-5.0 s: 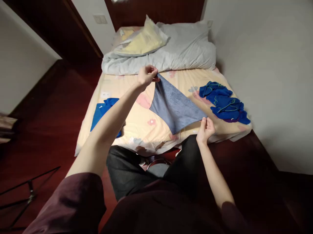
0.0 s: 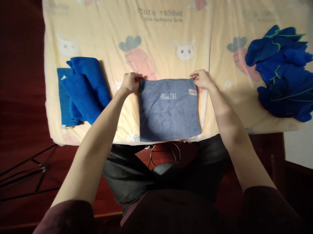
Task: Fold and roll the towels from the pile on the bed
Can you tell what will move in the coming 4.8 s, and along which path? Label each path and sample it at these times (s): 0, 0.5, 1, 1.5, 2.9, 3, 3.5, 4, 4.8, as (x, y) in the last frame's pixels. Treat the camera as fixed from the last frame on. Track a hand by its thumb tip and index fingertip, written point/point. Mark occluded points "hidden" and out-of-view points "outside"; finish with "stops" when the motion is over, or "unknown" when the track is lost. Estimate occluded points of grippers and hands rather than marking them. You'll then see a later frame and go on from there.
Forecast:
gray-blue towel: (169, 109) (169, 107) (168, 107) (168, 106) (166, 103) stops
left hand: (142, 81)/(144, 80) (144, 75)/(143, 76) (142, 81)/(142, 80) (145, 73)/(140, 74) (166, 94)/(162, 85) (161, 98)/(157, 87) (169, 123)/(166, 111) (158, 111)/(154, 100) (156, 120)/(151, 108)
right hand: (187, 79)/(189, 77) (185, 70)/(188, 72) (186, 78)/(190, 75) (189, 72)/(191, 71) (168, 95)/(169, 84) (168, 101)/(168, 89) (171, 119)/(173, 106) (183, 122)/(186, 111) (183, 123)/(186, 112)

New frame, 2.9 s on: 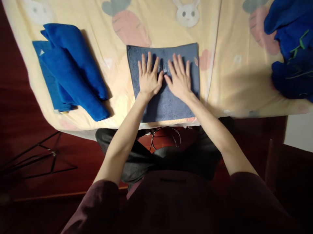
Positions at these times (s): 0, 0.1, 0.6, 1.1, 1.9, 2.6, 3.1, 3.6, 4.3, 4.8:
gray-blue towel: (165, 84) (165, 84) (165, 84) (165, 84) (165, 84) (165, 84) (165, 84) (167, 87) (167, 95) (166, 91)
left hand: (165, 72)/(160, 62) (158, 77)/(153, 64) (168, 106)/(165, 93) (156, 94)/(151, 81) (154, 104)/(148, 90) (150, 136)/(148, 127) (146, 125)/(142, 117) (145, 118)/(143, 122) (143, 129)/(142, 121) (140, 120)/(137, 118)
right hand: (167, 73)/(168, 59) (167, 81)/(167, 66) (170, 102)/(173, 87) (183, 106)/(187, 93) (183, 106)/(187, 94) (204, 123)/(201, 116) (198, 119)/(198, 113) (197, 116)/(198, 118) (193, 125)/(193, 118) (196, 121)/(196, 119)

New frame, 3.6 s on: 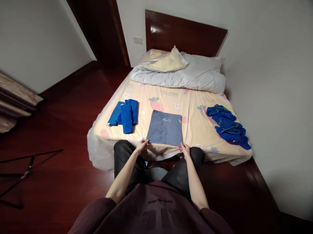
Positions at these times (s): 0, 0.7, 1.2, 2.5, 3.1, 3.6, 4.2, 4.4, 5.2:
left hand: (150, 139)/(147, 143) (148, 144)/(147, 142) (147, 140)/(145, 139) (146, 138)/(146, 140) (146, 138)/(146, 141) (146, 137)/(145, 140) (147, 136)/(144, 139) (146, 137)/(145, 138) (149, 145)/(150, 139)

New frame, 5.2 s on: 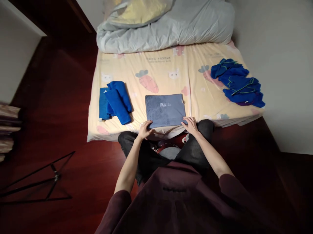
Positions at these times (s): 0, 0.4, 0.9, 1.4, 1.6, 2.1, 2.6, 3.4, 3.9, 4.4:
left hand: (154, 129)/(153, 123) (150, 127)/(152, 122) (149, 123)/(150, 121) (148, 120)/(148, 120) (148, 119)/(148, 120) (145, 118)/(146, 118) (145, 117)/(147, 119) (145, 118)/(146, 121) (146, 118)/(146, 120) (148, 117)/(149, 120)
right hand: (182, 123)/(181, 120) (186, 123)/(182, 117) (187, 122)/(183, 117) (185, 118)/(184, 119) (185, 118)/(185, 120) (184, 116)/(186, 120) stops

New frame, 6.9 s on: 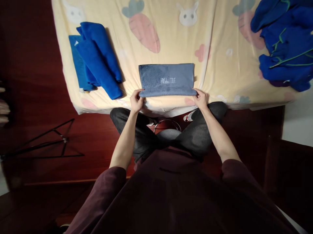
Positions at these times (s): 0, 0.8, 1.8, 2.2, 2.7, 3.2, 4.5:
left hand: (145, 93)/(144, 91) (143, 91)/(140, 93) (144, 93)/(142, 93) (144, 93)/(144, 93) (144, 93)/(146, 92) (151, 98)/(146, 91) (144, 92)/(143, 91)
right hand: (194, 95)/(192, 90) (193, 89)/(196, 97) (193, 90)/(198, 98) (192, 91)/(196, 97) (194, 91)/(192, 89) (191, 93)/(192, 85) (194, 89)/(193, 90)

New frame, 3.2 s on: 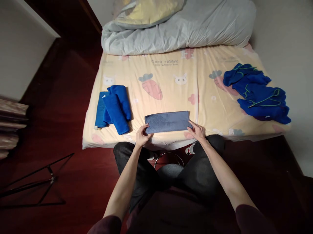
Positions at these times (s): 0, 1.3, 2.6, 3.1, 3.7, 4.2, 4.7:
gray-blue towel: (168, 122) (168, 122) (165, 123) (168, 124) (167, 123) (128, 117) (84, 116)
left hand: (153, 133)/(149, 127) (148, 128)/(147, 127) (162, 138)/(162, 139) (161, 124)/(160, 126) (156, 121)/(154, 121) (127, 115)/(123, 108) (96, 128)/(82, 116)
right hand: (188, 128)/(188, 121) (191, 124)/(190, 125) (178, 119)/(177, 113) (175, 122)/(174, 117) (176, 124)/(174, 119) (132, 131)/(136, 124) (66, 129)/(79, 115)

